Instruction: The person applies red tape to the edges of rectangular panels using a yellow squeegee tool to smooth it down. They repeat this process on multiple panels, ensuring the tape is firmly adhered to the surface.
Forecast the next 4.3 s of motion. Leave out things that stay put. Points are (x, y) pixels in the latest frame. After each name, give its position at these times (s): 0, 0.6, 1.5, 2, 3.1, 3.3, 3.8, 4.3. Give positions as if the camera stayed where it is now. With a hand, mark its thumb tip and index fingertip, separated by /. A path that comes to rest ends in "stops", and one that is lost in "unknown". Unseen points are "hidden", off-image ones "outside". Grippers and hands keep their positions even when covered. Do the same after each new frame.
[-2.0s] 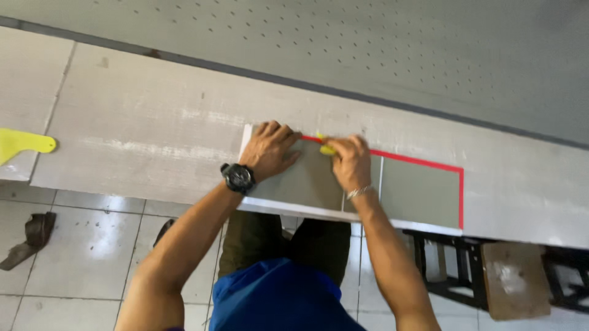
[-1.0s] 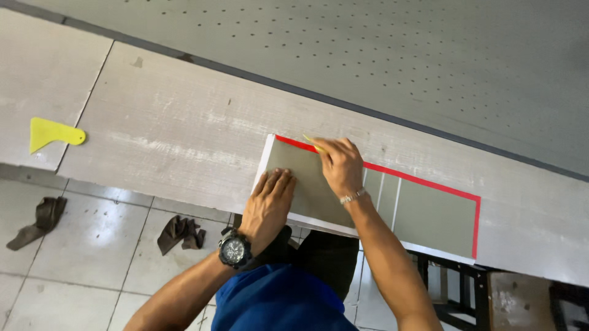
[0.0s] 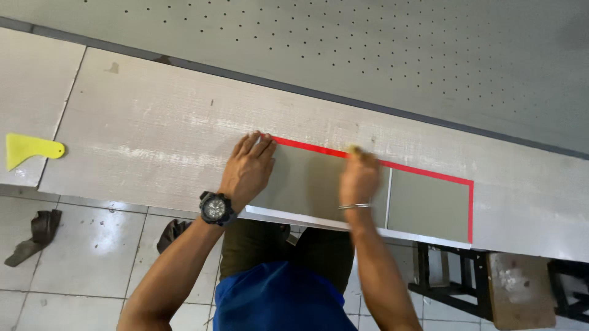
grey panel with red backing and edges: (364, 191) (368, 200) (340, 185) (315, 183) (300, 193) (296, 195) (304, 194) (304, 192)
yellow plastic squeegee: (354, 152) (395, 156) (496, 220) (495, 221) (446, 222) (439, 225) (439, 217) (401, 199)
left hand: (272, 160)/(275, 145) (266, 155)/(270, 148) (350, 148)/(343, 142) (300, 237)/(306, 234) (369, 200)/(374, 184) (394, 191)/(410, 176) (412, 189)/(435, 183) (414, 178)/(415, 183)
right hand: (352, 159)/(354, 156) (393, 164)/(396, 162) (496, 216)/(499, 213) (495, 219)/(497, 213) (444, 225)/(446, 221) (437, 226)/(443, 222) (438, 215)/(444, 220) (405, 208)/(406, 203)

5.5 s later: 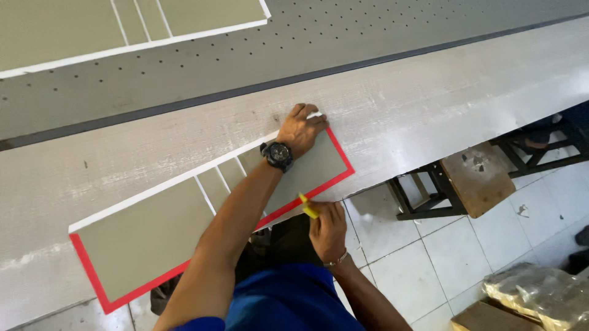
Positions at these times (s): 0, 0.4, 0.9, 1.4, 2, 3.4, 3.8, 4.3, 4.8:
grey panel with red backing and edges: (225, 198) (221, 202) (221, 200) (220, 200) (220, 206) (269, 187) (267, 187) (265, 185) (260, 187)
yellow plastic squeegee: (308, 207) (368, 135) (311, 113) (342, 136) (273, 158) (377, 115) (297, 150) (364, 111) (280, 155)
left hand: (321, 126)/(327, 128) (290, 152)/(274, 123) (292, 167)/(273, 146) (285, 180)/(271, 150) (279, 189)/(267, 160) (285, 174)/(265, 144) (285, 173)/(266, 147) (277, 186)/(263, 154) (245, 165)/(224, 130)
right hand: (317, 209)/(316, 201) (363, 135)/(367, 136) (310, 124)/(310, 117) (339, 142)/(334, 139) (275, 161)/(270, 155) (372, 117)/(373, 114) (305, 149)/(293, 145) (362, 115)/(364, 112) (278, 158)/(280, 156)

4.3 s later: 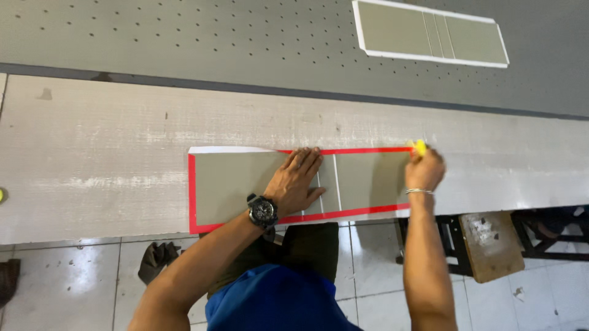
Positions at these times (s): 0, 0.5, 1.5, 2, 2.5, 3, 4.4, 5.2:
grey panel with red backing and edges: (315, 186) (313, 186) (364, 189) (364, 190) (363, 191) (365, 191) (367, 194) (372, 187)
yellow plastic squeegee: (418, 147) (334, 163) (346, 179) (364, 172) (393, 155) (311, 169) (264, 170) (345, 146)
left hand: (325, 190)/(322, 157) (304, 162)/(299, 125) (318, 177)/(315, 158) (312, 188)/(311, 160) (306, 182)/(305, 164) (292, 171)/(297, 162) (270, 185)/(243, 144) (269, 183)/(260, 153)
right hand: (415, 151)/(417, 149) (332, 166)/(334, 164) (352, 188)/(340, 176) (370, 179)/(360, 169) (391, 163)/(392, 159) (311, 170)/(311, 168) (272, 175)/(261, 172) (344, 155)/(348, 152)

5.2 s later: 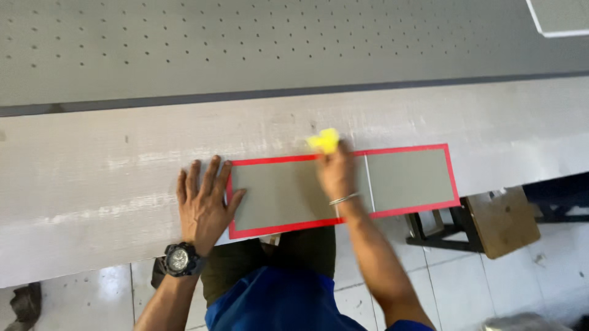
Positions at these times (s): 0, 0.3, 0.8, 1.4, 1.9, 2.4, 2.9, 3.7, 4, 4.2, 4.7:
grey panel with red backing and edges: (346, 188) (351, 194) (276, 275) (214, 292) (292, 165) outside outside (489, 83) stops
grey panel with white flaps and red edging: (561, 17) (561, 17) (561, 17) (561, 17) (561, 17) (561, 17) (561, 17) (561, 17) outside outside (142, 75)
yellow plastic squeegee: (324, 141) (475, 153) (381, 206) (418, 175) (453, 128) (264, 42) (261, 64) (357, 174) (364, 161) stops
left hand: (244, 192)/(230, 163) (247, 190)/(229, 162) (270, 183)/(249, 164) (202, 170)/(180, 168) (133, 153)/(126, 146) (143, 148)/(133, 144) (147, 143)/(135, 142) (144, 97)/(128, 80) (158, 30)/(125, 5) (188, 34)/(153, 5) (253, 164)/(228, 141)
right hand: (325, 150)/(329, 147) (466, 155)/(472, 159) (375, 205)/(380, 210) (410, 172)/(418, 169) (446, 130)/(448, 134) (269, 24)/(256, 27) (269, 63)/(266, 56) (357, 177)/(360, 163) (367, 167)/(369, 155) (364, 161)/(366, 160) (360, 161)/(365, 159)

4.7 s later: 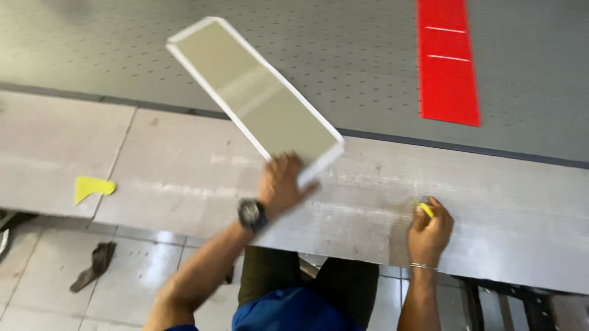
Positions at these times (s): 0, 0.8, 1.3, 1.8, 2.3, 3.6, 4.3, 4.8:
grey panel with white flaps and red edging: (255, 96) (312, 174) (272, 185) (277, 202) stops
yellow plastic squeegee: (424, 209) (447, 219) (460, 228) (447, 245) (415, 231) (398, 213) (400, 248) (436, 191)
left hand: (317, 183)/(301, 158) (291, 156)/(294, 138) (248, 192)/(236, 177) (327, 215)/(333, 198) (378, 206)/(386, 201) (385, 176)/(390, 181) (382, 167)/(392, 160) (346, 195)/(330, 162)
right hand: (419, 207)/(425, 206) (440, 216)/(443, 214) (450, 223)/(458, 219) (440, 243)/(452, 236) (406, 231)/(413, 239) (391, 216)/(394, 217) (403, 248)/(400, 247) (430, 191)/(437, 193)

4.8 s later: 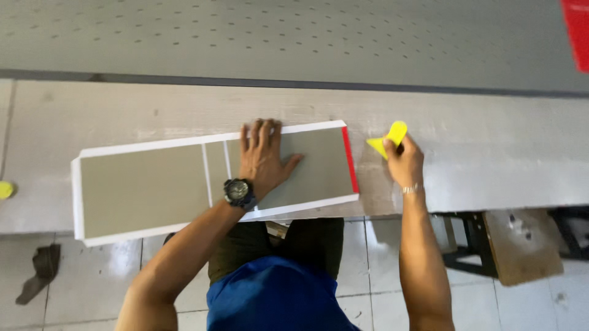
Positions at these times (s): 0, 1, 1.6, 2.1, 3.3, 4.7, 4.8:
grey panel with white flaps and red edging: (225, 178) (241, 163) (240, 161) (242, 163) (319, 169) (377, 172) (376, 169)
yellow plastic squeegee: (388, 140) (357, 161) (317, 135) (383, 139) (397, 149) (355, 144) (355, 151)
left hand: (301, 157)/(279, 123) (313, 168)/(307, 136) (296, 155)/(303, 141) (279, 151)/(285, 137) (320, 166)/(321, 139) (338, 161)/(331, 132) (338, 160)/(331, 133)
right hand: (383, 141)/(389, 142) (369, 169)/(363, 164) (320, 146)/(318, 137) (383, 140)/(387, 133) (392, 151)/(389, 147) (360, 149)/(351, 139) (358, 159)/(347, 150)

